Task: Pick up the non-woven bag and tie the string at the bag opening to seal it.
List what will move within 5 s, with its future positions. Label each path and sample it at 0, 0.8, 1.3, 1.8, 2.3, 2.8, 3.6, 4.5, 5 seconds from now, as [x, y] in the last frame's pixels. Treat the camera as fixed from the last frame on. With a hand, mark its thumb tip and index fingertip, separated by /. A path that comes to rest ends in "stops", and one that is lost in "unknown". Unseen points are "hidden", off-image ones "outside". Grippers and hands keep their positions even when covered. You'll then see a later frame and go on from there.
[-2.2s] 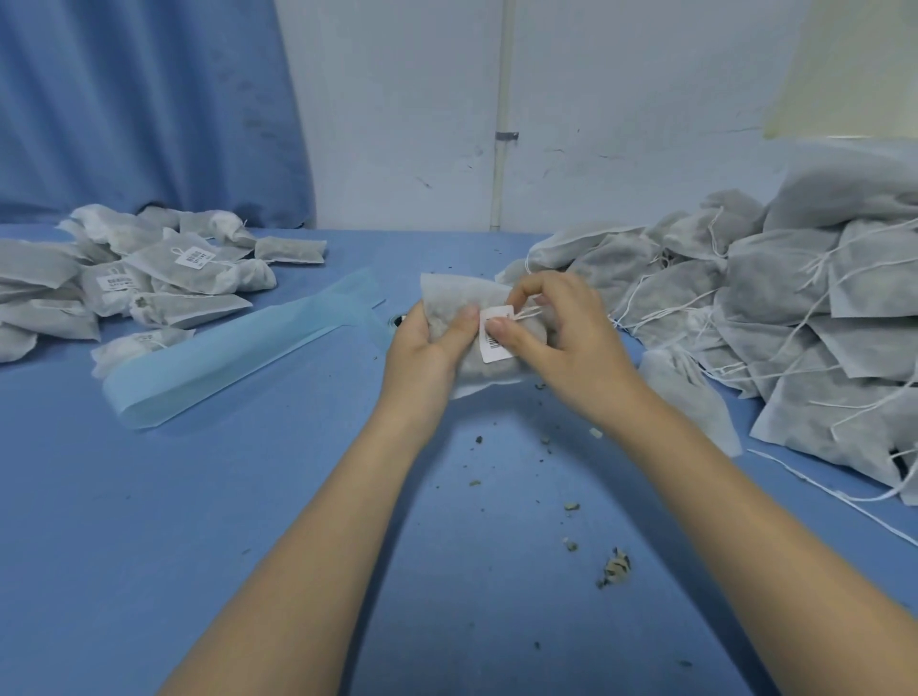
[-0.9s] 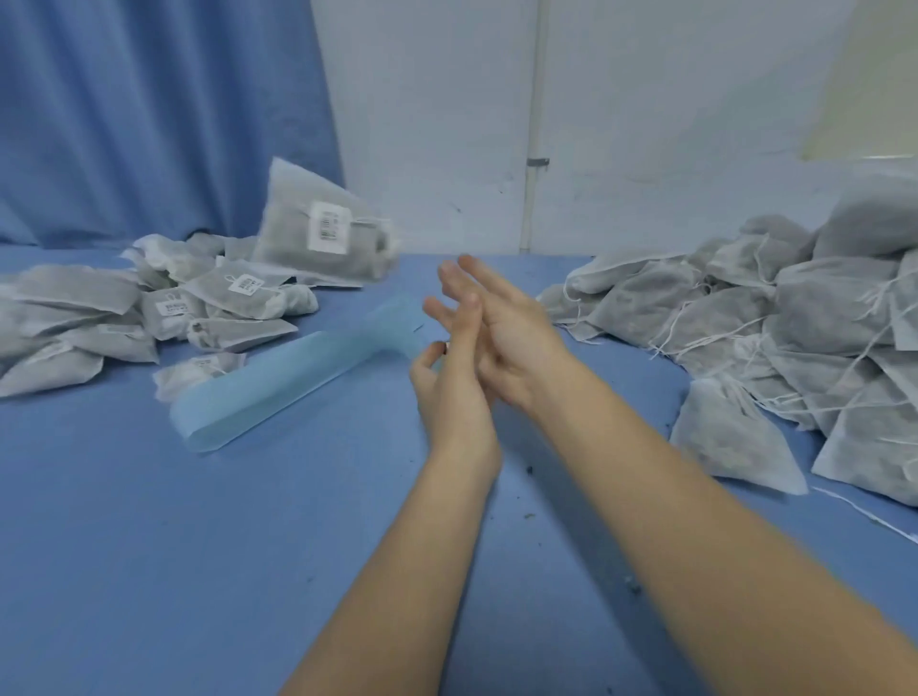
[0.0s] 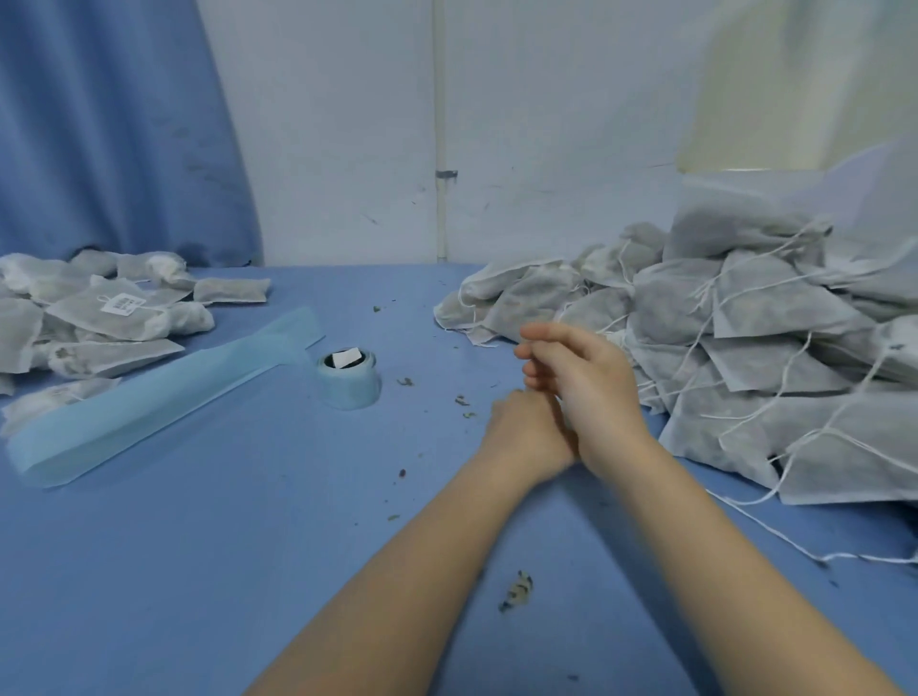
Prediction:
white non-woven bag: [544, 421] [459, 424] [370, 443] [355, 449] [442, 431] [344, 471] [432, 476] [351, 480] [345, 480]
left hand: [566, 421]/[560, 428] [438, 445]/[432, 398] [483, 408]/[503, 371] [471, 379]/[480, 400] [472, 367]/[470, 377] [456, 370]/[462, 391] [478, 388]/[488, 414] [457, 386]/[459, 413] [468, 388]/[476, 383]
right hand: [533, 348]/[519, 334] [499, 370]/[533, 417] [517, 356]/[508, 401] [505, 375]/[511, 407] [489, 387]/[462, 347] [473, 414]/[431, 387] [466, 402]/[481, 421] [473, 408]/[485, 410] [487, 395]/[482, 402]

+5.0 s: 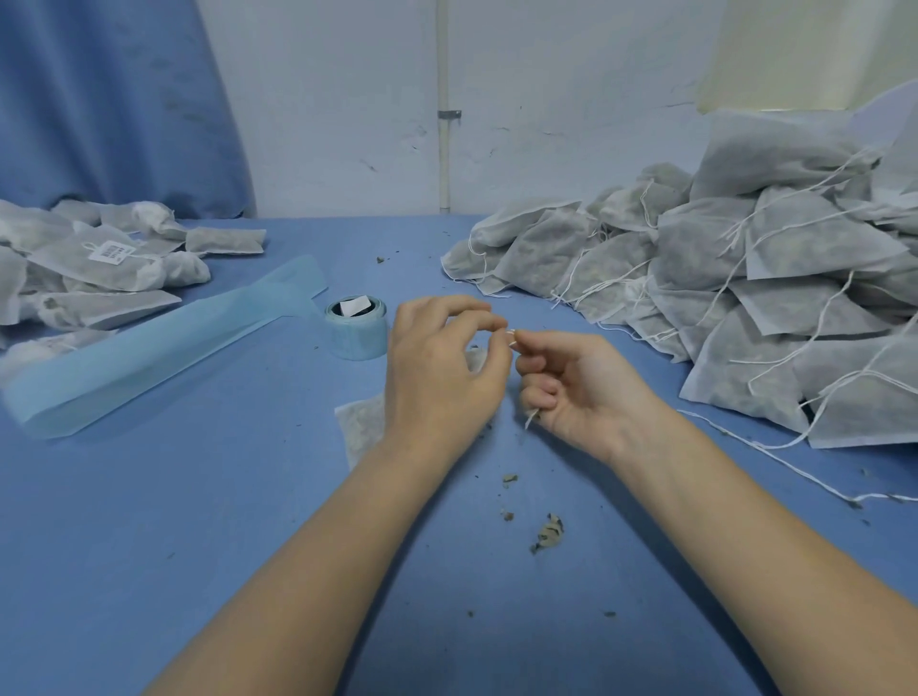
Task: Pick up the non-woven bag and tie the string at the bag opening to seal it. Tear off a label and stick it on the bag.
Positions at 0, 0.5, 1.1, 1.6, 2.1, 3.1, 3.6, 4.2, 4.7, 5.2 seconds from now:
white non-woven bag: [366, 426] [364, 421] [496, 449] [533, 366] [502, 368] [302, 303] [323, 302] [320, 305] [323, 305] [380, 304]
white barcode label: hidden hidden hidden hidden hidden hidden [376, 325] [371, 337] [354, 376] [410, 310]
left hand: [492, 331]/[500, 327] [488, 319]/[492, 329] [459, 296]/[476, 309] [498, 323]/[497, 349] [482, 296]/[526, 329] [274, 287]/[269, 302] [299, 285]/[300, 295] [297, 291]/[296, 297] [300, 292]/[300, 295] [395, 290]/[389, 282]
right hand: [510, 340]/[507, 346] [505, 326]/[500, 333] [485, 313]/[493, 325] [588, 259]/[598, 259] [513, 330]/[522, 327] [339, 343]/[382, 278] [322, 346]/[379, 307] [365, 335]/[379, 326] [350, 384]/[374, 373] [406, 317]/[419, 308]

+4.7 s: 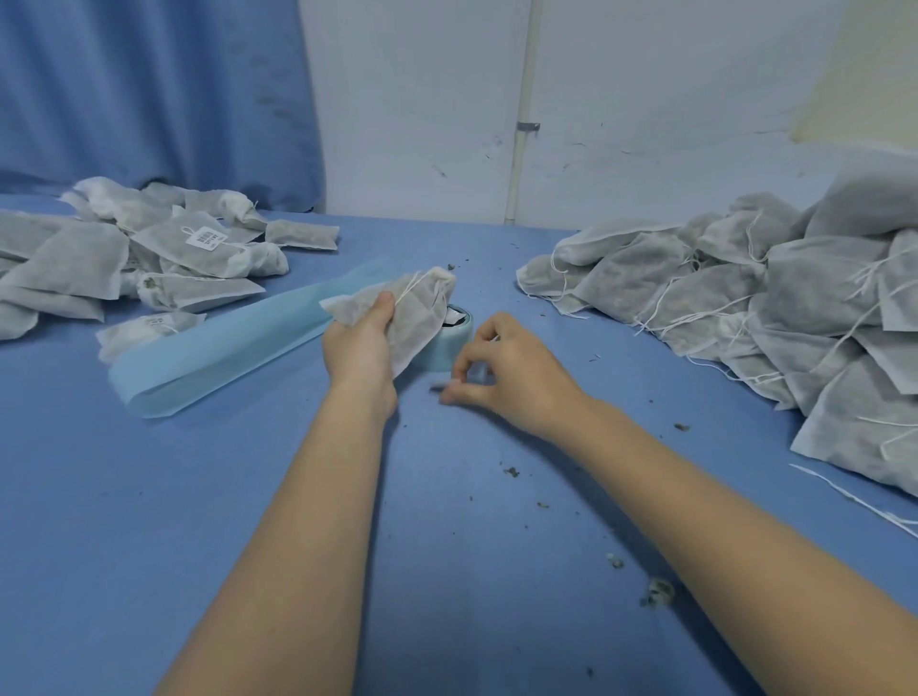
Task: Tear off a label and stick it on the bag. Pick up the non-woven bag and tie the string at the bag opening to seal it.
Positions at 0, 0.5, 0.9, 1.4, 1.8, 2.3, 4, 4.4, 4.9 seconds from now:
white non-woven bag: [407, 310] [492, 320] [522, 340] [542, 343] [529, 328] [152, 192] hidden hidden hidden
white non-woven bag: [856, 422] [856, 422] [856, 422] [856, 422] [856, 422] [856, 422] [632, 416] [566, 411] [480, 403]
white barcode label: [439, 387] [528, 331] [547, 330] [563, 341] [525, 318] hidden hidden hidden hidden
left hand: [391, 296]/[387, 299] [500, 305]/[490, 296] [532, 317]/[535, 307] [571, 372]/[554, 323] [518, 292]/[522, 300] [422, 237]/[447, 261] [637, 369]/[649, 370] [553, 337]/[557, 336] [693, 386]/[654, 353]
right hand: [435, 395]/[458, 386] [520, 337]/[541, 330] [544, 321]/[555, 316] [554, 301]/[577, 281] [529, 328]/[585, 264] [404, 233]/[400, 211] [699, 331]/[671, 330] [669, 363]/[708, 418] [661, 347]/[656, 363]

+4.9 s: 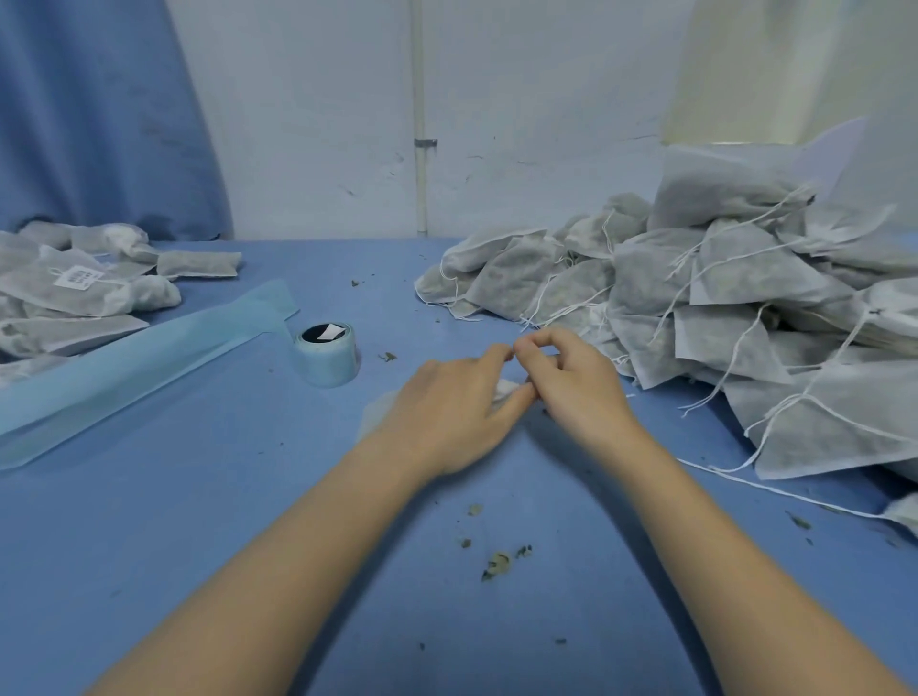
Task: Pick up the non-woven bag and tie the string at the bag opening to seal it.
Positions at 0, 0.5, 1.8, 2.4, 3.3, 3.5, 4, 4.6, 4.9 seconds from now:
white non-woven bag: [382, 412] [368, 419] [441, 400] [345, 424] [342, 426] [343, 426] [468, 475] [513, 394] [470, 379]
left hand: [534, 373]/[510, 347] [480, 341]/[483, 376] [448, 336]/[466, 351] [454, 339]/[455, 353] [455, 349]/[454, 350] [464, 335]/[466, 342] [413, 298]/[426, 303] [493, 370]/[500, 376] [449, 338]/[471, 354]
right hand: [515, 341]/[510, 355] [522, 343]/[533, 370] [468, 358]/[460, 370] [467, 362]/[470, 369] [480, 355]/[471, 365] [479, 347]/[473, 346] [459, 328]/[460, 335] [564, 304]/[567, 310] [484, 345]/[487, 345]

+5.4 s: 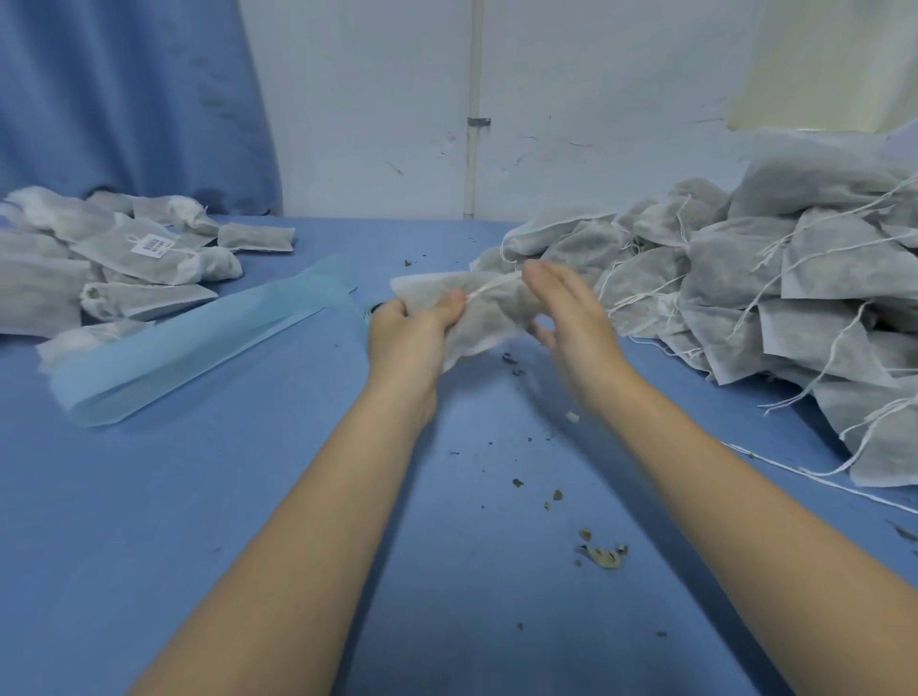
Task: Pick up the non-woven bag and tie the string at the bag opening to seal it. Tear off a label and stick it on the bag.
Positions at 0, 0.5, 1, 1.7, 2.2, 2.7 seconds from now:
white non-woven bag: [470, 307] [355, 283] [374, 283] [374, 288] [374, 289] [362, 286]
white barcode label: hidden hidden [409, 335] [413, 339] [401, 346] [377, 381]
left hand: [461, 298]/[454, 300] [328, 280]/[319, 284] [348, 277]/[336, 281] [349, 280]/[335, 284] [348, 282]/[335, 287] [334, 279]/[324, 286]
right hand: [514, 274]/[511, 268] [405, 356]/[404, 308] [362, 351]/[415, 323] [408, 333]/[421, 320] [399, 339]/[412, 341] [380, 389]/[393, 381]

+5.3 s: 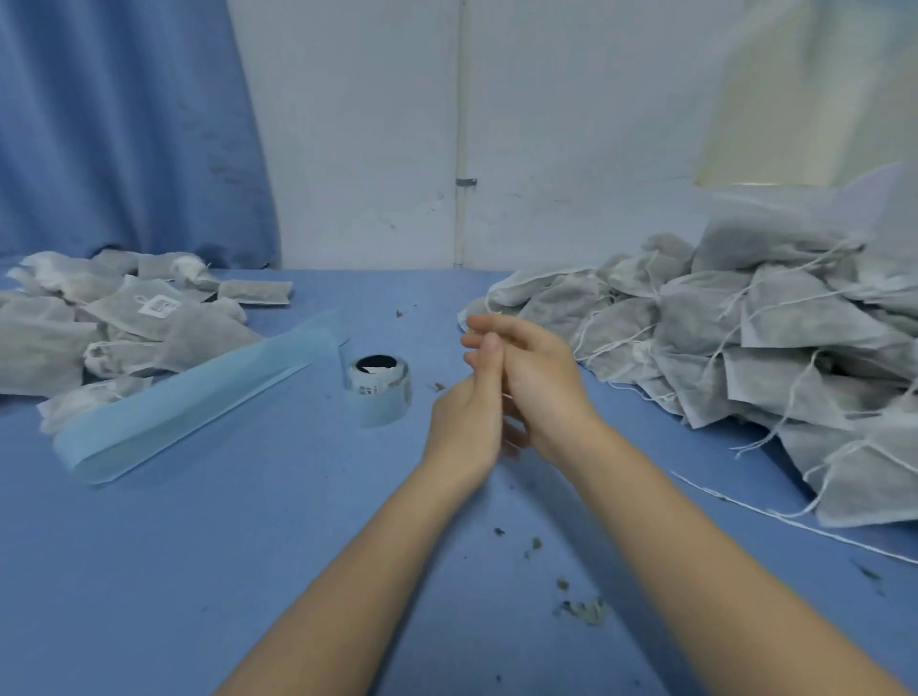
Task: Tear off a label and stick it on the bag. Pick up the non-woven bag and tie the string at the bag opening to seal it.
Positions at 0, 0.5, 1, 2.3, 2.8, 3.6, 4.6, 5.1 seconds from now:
white non-woven bag: hidden hidden [666, 323] [419, 427] [438, 443] [420, 459] [406, 451] [421, 462]
right hand: [472, 351]/[462, 326] [712, 341]/[698, 317] [643, 334]/[620, 341] [582, 358]/[584, 414] [586, 383]/[557, 345] [533, 388]/[557, 388] [545, 398]/[535, 401] [556, 393]/[554, 396]

